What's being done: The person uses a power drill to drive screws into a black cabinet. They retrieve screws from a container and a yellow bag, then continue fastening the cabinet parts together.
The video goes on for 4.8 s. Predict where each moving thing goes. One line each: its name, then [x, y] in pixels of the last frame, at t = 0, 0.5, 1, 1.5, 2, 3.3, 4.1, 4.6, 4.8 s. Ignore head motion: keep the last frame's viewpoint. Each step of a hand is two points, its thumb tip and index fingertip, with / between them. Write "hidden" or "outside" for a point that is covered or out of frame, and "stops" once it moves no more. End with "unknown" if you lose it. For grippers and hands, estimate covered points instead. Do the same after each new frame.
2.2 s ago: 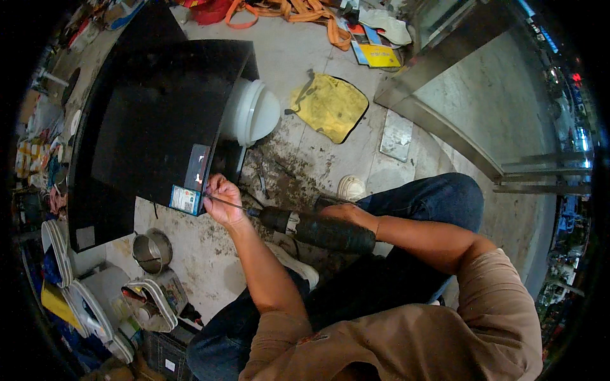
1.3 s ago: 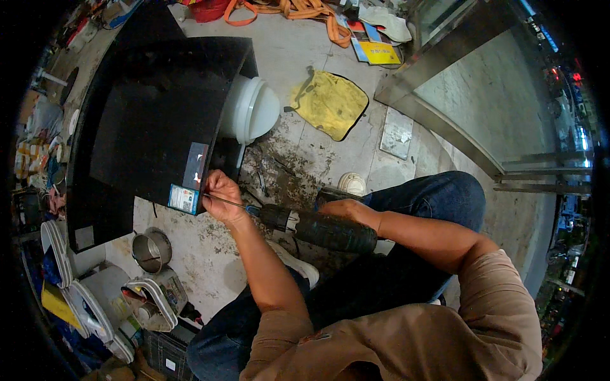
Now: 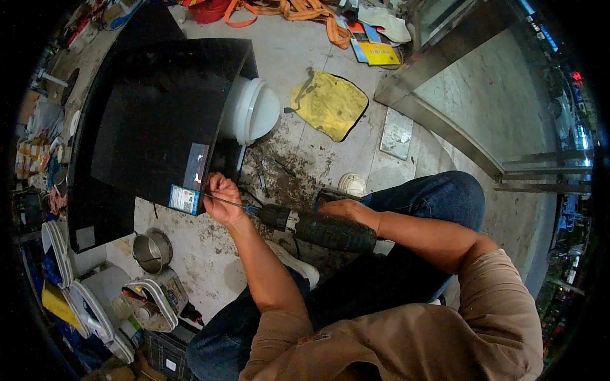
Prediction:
cordless power drill: [318, 228] [318, 229] [327, 228] [328, 239] [329, 229] [330, 210] [333, 203] [333, 213] [338, 212]
dark metal pliers: [279, 165] [279, 165] [279, 165] [279, 165] [256, 185] [221, 206] stops
left hand: [202, 201]/[203, 185] [202, 202]/[200, 182] [221, 197]/[225, 188] [290, 167]/[257, 167] [261, 190]/[254, 185] [237, 206]/[225, 187] [242, 202]/[226, 181] stops

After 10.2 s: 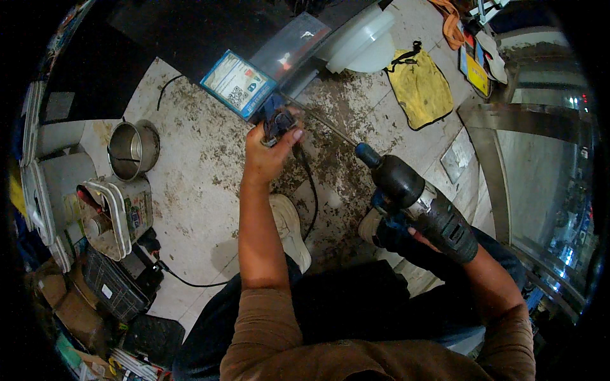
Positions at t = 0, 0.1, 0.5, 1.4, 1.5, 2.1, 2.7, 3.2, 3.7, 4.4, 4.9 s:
cordless power drill: [424, 208] [424, 207] [421, 208] [431, 197] [431, 197] [438, 192] [439, 199] [430, 200] [488, 174] [482, 165] [477, 160]
dark metal pliers: [278, 121] [279, 122] [284, 120] [333, 173] stops
left hand: [299, 131]/[293, 117] [298, 130]/[293, 116] [302, 131]/[297, 114] [261, 96]/[284, 72] [256, 99]/[279, 73] [276, 81]/[293, 76] [275, 94]/[298, 66] [267, 98]/[276, 88] [256, 91]/[267, 75] [394, 100]/[392, 95] [410, 66]/[413, 64]
right hand: [411, 216]/[403, 206] [411, 216]/[403, 207] [404, 227]/[401, 209] [416, 210]/[409, 189] [418, 213]/[410, 191] [423, 216]/[417, 195] [424, 222]/[420, 200] [410, 229]/[406, 206] [488, 195]/[484, 174] [471, 181]/[475, 168] [466, 174]/[472, 159]

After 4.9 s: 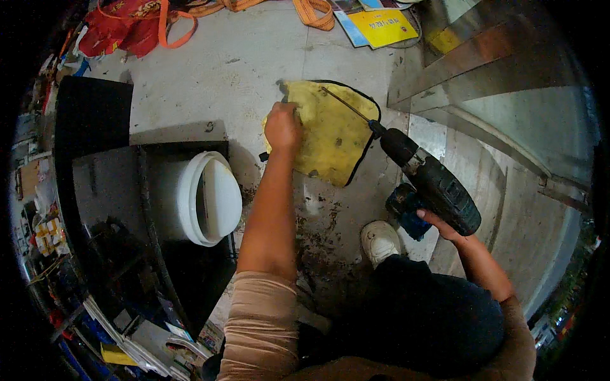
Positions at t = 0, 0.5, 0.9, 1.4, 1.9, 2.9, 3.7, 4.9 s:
cordless power drill: [430, 181] [428, 174] [435, 180] [408, 210] [398, 224] [393, 227] [375, 201] [334, 183]
small metal screw: hidden hidden hidden [214, 181] [208, 203] [194, 213] [177, 160] [153, 176]
left hand: [292, 116]/[295, 107] [286, 112]/[285, 109] [287, 111]/[281, 104] [203, 185]/[204, 170] [196, 212]/[199, 196] [183, 223]/[182, 195] [129, 135]/[133, 137] [132, 135]/[133, 140]
right hand: [419, 214]/[420, 187] [418, 214]/[419, 185] [420, 221]/[422, 192] [406, 246]/[395, 214] [396, 259]/[379, 237] [392, 265]/[376, 240] [372, 250]/[359, 221] [356, 225]/[334, 196]

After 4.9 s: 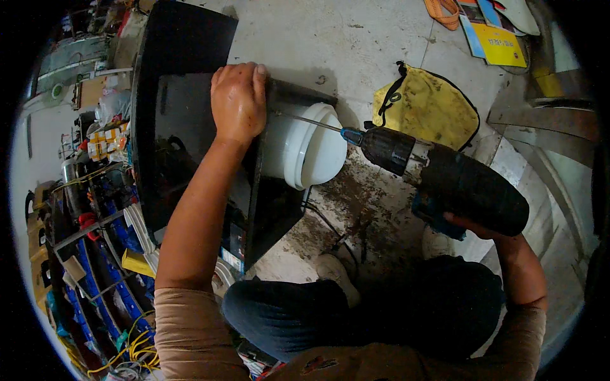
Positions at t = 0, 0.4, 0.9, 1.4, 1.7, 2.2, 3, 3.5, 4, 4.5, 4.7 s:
cordless power drill: [440, 176] [441, 175] [442, 176] [441, 179] [437, 180] [428, 182] [411, 188] [402, 199] [371, 232] [376, 228] [381, 226]
left hand: [261, 69]/[258, 74] [262, 68]/[257, 75] [261, 69]/[258, 72] [263, 68]/[259, 72] [262, 69]/[257, 73] [261, 68]/[257, 72] [258, 66]/[253, 70] [248, 179]/[241, 166] [405, 164]/[410, 147] [407, 183]/[414, 167] [395, 143]/[400, 133]
right hand: [443, 218]/[438, 187] [443, 218]/[437, 186] [447, 216]/[443, 182] [450, 212]/[445, 181] [446, 212]/[437, 181] [435, 211]/[424, 186] [422, 204]/[413, 186] [415, 231]/[409, 193] [394, 243]/[389, 212] [402, 230]/[392, 206] [404, 231]/[397, 205]

